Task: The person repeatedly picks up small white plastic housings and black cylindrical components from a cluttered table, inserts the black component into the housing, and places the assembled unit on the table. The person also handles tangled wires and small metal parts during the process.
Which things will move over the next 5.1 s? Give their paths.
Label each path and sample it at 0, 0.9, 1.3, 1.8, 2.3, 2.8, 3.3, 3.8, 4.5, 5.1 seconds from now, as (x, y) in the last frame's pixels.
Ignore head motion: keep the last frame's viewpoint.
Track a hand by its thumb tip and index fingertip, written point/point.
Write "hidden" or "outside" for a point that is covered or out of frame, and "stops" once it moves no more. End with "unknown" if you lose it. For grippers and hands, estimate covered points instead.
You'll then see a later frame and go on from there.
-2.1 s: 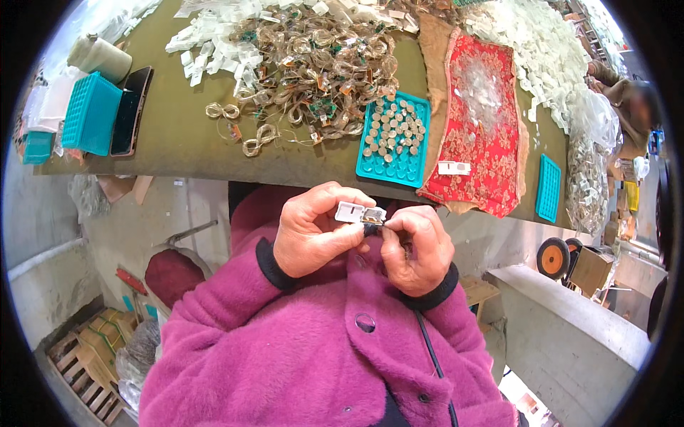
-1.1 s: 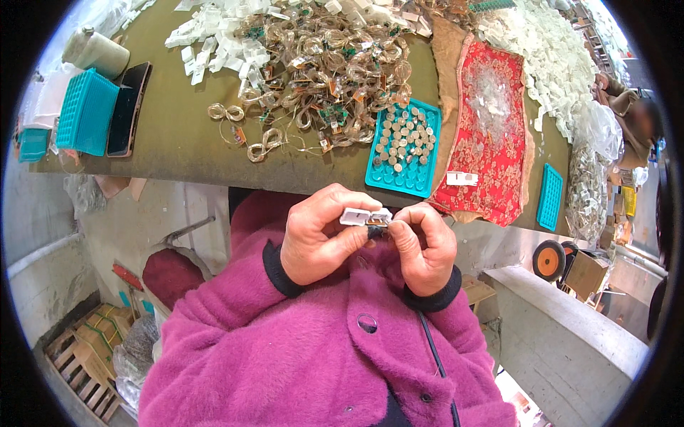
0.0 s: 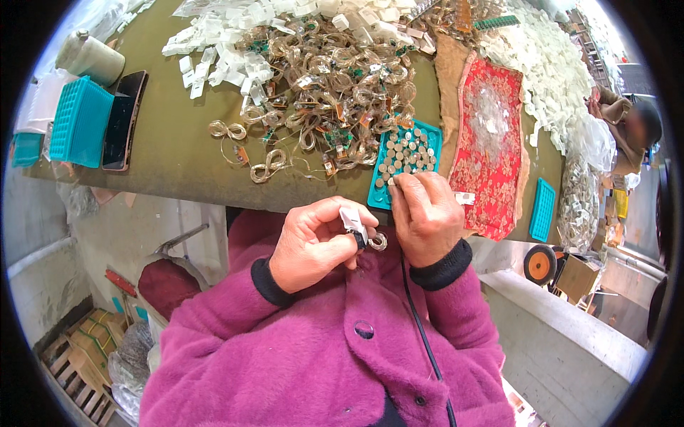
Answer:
white plastic housing: (354, 224) (372, 229) (360, 218) (368, 217) (373, 217) (354, 212) (358, 212) (372, 233) (382, 246) (389, 256)
coiled LED wire with circuit board: (376, 241) (377, 242) (377, 243) (370, 245) (362, 246) (354, 248) hidden hidden hidden hidden
left hand: (350, 240)/(368, 226) (363, 242)/(375, 225) (361, 239)/(372, 217) (365, 245)/(376, 218) (363, 244)/(376, 222) (347, 232)/(364, 219) (359, 240)/(365, 205) (362, 251)/(378, 232) (375, 270)/(384, 234) (371, 257)/(385, 243)
right hand: (400, 190)/(403, 180) (380, 242)/(380, 246) (405, 192)/(404, 180) (379, 237)/(384, 226) (379, 235)/(384, 227) (388, 193)/(389, 182) (380, 234)/(381, 233) (378, 246)/(382, 259) (393, 259)/(380, 263) (402, 250)/(388, 259)

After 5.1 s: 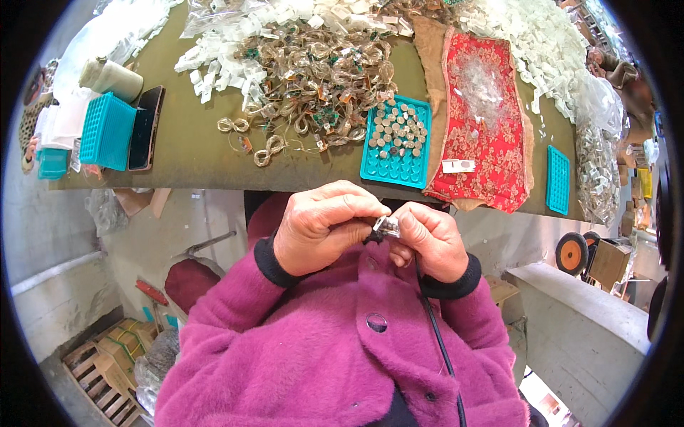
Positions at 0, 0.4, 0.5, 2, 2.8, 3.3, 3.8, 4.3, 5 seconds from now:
white plastic housing: (388, 226) (392, 228) hidden (380, 214) (384, 224) (389, 223) (382, 213) (376, 216) (351, 221)
coiled LED wire with circuit board: hidden hidden hidden (386, 236) (364, 250) (365, 246) (359, 242) (350, 238) (326, 246)
left hand: (371, 229)/(380, 212) (383, 236)/(393, 215) (384, 238)/(394, 220) (376, 221)/(369, 196) (376, 228)/(372, 210) (377, 218)/(378, 211) (367, 207)/(374, 199) (363, 215)/(369, 204) (343, 216)/(351, 205)
right hand: (400, 219)/(388, 231) (394, 235)/(395, 237) (395, 237)/(397, 239) (488, 165)/(490, 168) (496, 177)/(495, 174) (474, 189)/(470, 189) (421, 199)/(422, 191) (393, 220)/(397, 211) (363, 220)/(368, 217)

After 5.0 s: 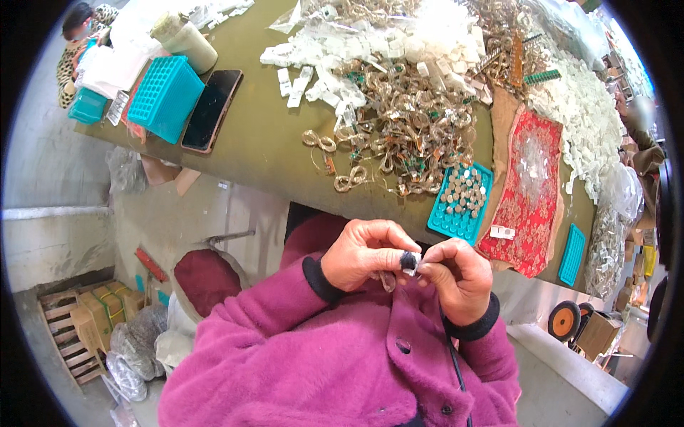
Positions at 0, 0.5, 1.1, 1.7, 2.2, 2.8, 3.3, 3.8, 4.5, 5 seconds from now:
white plastic housing: (413, 263) (401, 241) hidden hidden hidden hidden hidden hidden hidden hidden
white plastic housing: (502, 232) (502, 232) (502, 232) (502, 232) (502, 232) (502, 232) (502, 232) (502, 232) (500, 244) (498, 254)
coiled LED wire with circuit board: (385, 280) (373, 269) hidden hidden hidden hidden hidden hidden hidden hidden
coiled LED wire with circuit board: (318, 141) (318, 141) (318, 141) (292, 161) (393, 248) (420, 266) (438, 274) (454, 280) (511, 272) (513, 269)
left hand: (408, 257)/(414, 248) (400, 244)/(415, 228) (313, 62)/(340, 54) (279, 166)/(276, 158) (377, 257)/(373, 235) (403, 267)/(411, 253) (407, 274)/(416, 264) (417, 275)/(434, 265) (496, 242)/(513, 232) (492, 265)/(504, 248)
right hand: (423, 264)/(429, 263) (412, 256)/(417, 250) (405, 267)/(406, 264) (369, 261)/(367, 258) (387, 248)/(387, 235) (420, 270)/(422, 262) (431, 280)/(431, 278) (443, 280)/(448, 278) (505, 267)/(511, 265) (503, 263)/(516, 257)

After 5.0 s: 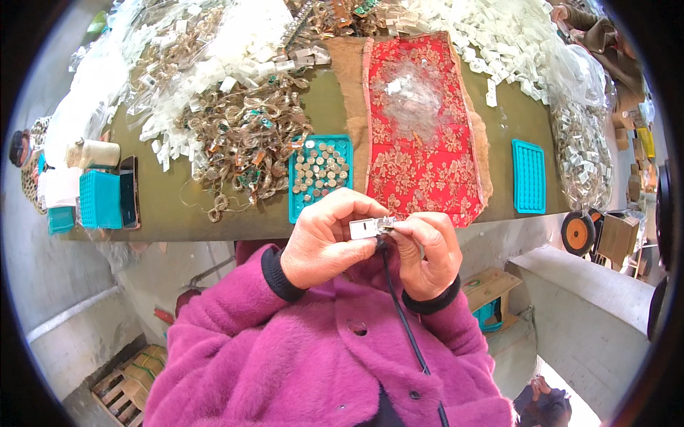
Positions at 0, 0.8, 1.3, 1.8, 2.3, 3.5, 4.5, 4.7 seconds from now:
white plastic housing: (370, 227) (309, 224) (297, 226) (294, 222) (279, 231) (304, 216) (323, 225) (310, 216)
coiled LED wire with circuit board: (406, 235) (318, 225) (338, 245) (339, 232) (302, 235) hidden hidden (314, 246)
left hand: (374, 239)/(383, 216) (311, 236)/(319, 211) (302, 234)/(302, 211) (295, 235)/(307, 212) (279, 239)/(294, 225) (305, 243)/(314, 216) (314, 245)/(326, 231) (305, 233)/(320, 226)
right hand: (391, 232)/(399, 223) (339, 241)/(325, 227) (329, 234)/(328, 225) (327, 229)/(330, 233) (341, 216)/(342, 196) (321, 241)/(302, 225) (335, 236)/(327, 229) (355, 210)/(352, 199)

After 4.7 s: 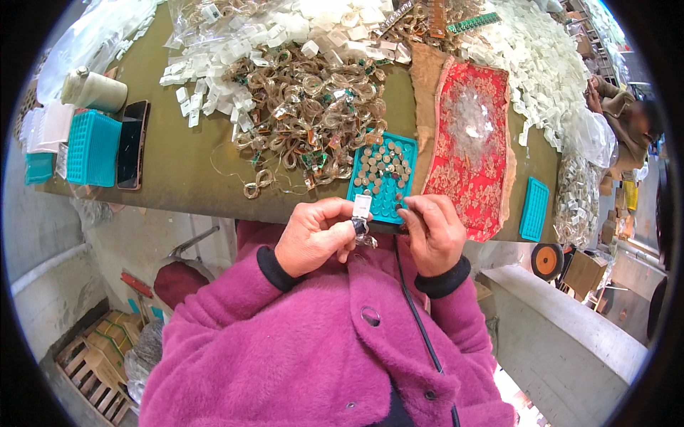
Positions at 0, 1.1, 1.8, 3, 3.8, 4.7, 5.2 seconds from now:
white plastic housing: (361, 210) (371, 219) (373, 222) (379, 250) (391, 227) (387, 236) (375, 238)
coiled LED wire with circuit board: (367, 241) hidden hidden (410, 256) (402, 243) (372, 254) (355, 260)
left hand: (355, 227)/(368, 221) (357, 236)/(373, 219) (366, 234)/(377, 208) (371, 247)/(385, 234) (387, 237)/(381, 209) (379, 233)/(390, 220) (364, 234)/(376, 225)
right hand: (405, 212)/(407, 202) (385, 228)/(386, 232) (383, 234)/(375, 239) (385, 256)/(383, 254) (462, 212)/(463, 211) (400, 235)/(406, 231) (386, 235)/(389, 234)

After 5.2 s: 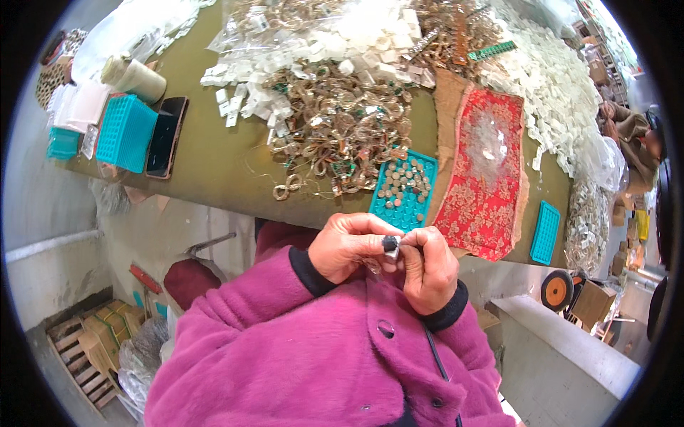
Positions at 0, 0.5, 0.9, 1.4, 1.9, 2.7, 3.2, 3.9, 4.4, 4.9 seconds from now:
white plastic housing: (393, 247) (372, 235) (312, 125) hidden hidden hidden hidden hidden hidden hidden
coiled LED wire with circuit board: (373, 267) (350, 261) (305, 175) hidden hidden hidden hidden hidden hidden hidden
coiled LED wire with circuit board: (286, 187) (286, 187) (286, 187) (286, 187) (297, 184) (314, 179) (348, 180) (352, 193) (404, 223) (436, 240)
left hand: (384, 243)/(396, 235) (363, 238)/(378, 219) (304, 135)/(313, 106) (327, 224)/(335, 205) (326, 197)/(328, 185) (311, 174)/(304, 169) (332, 187)/(333, 161) (332, 186)/(338, 168) (393, 223)/(407, 208) (419, 247)/(425, 232)
right hand: (404, 245)/(407, 243) (396, 230)/(393, 224) (387, 237)/(383, 231) (376, 240)/(372, 234) (375, 243)/(373, 236) (341, 222)/(345, 201) (364, 187)/(368, 170) (434, 194)/(438, 173) (413, 224)/(427, 199) (430, 241)/(433, 235)

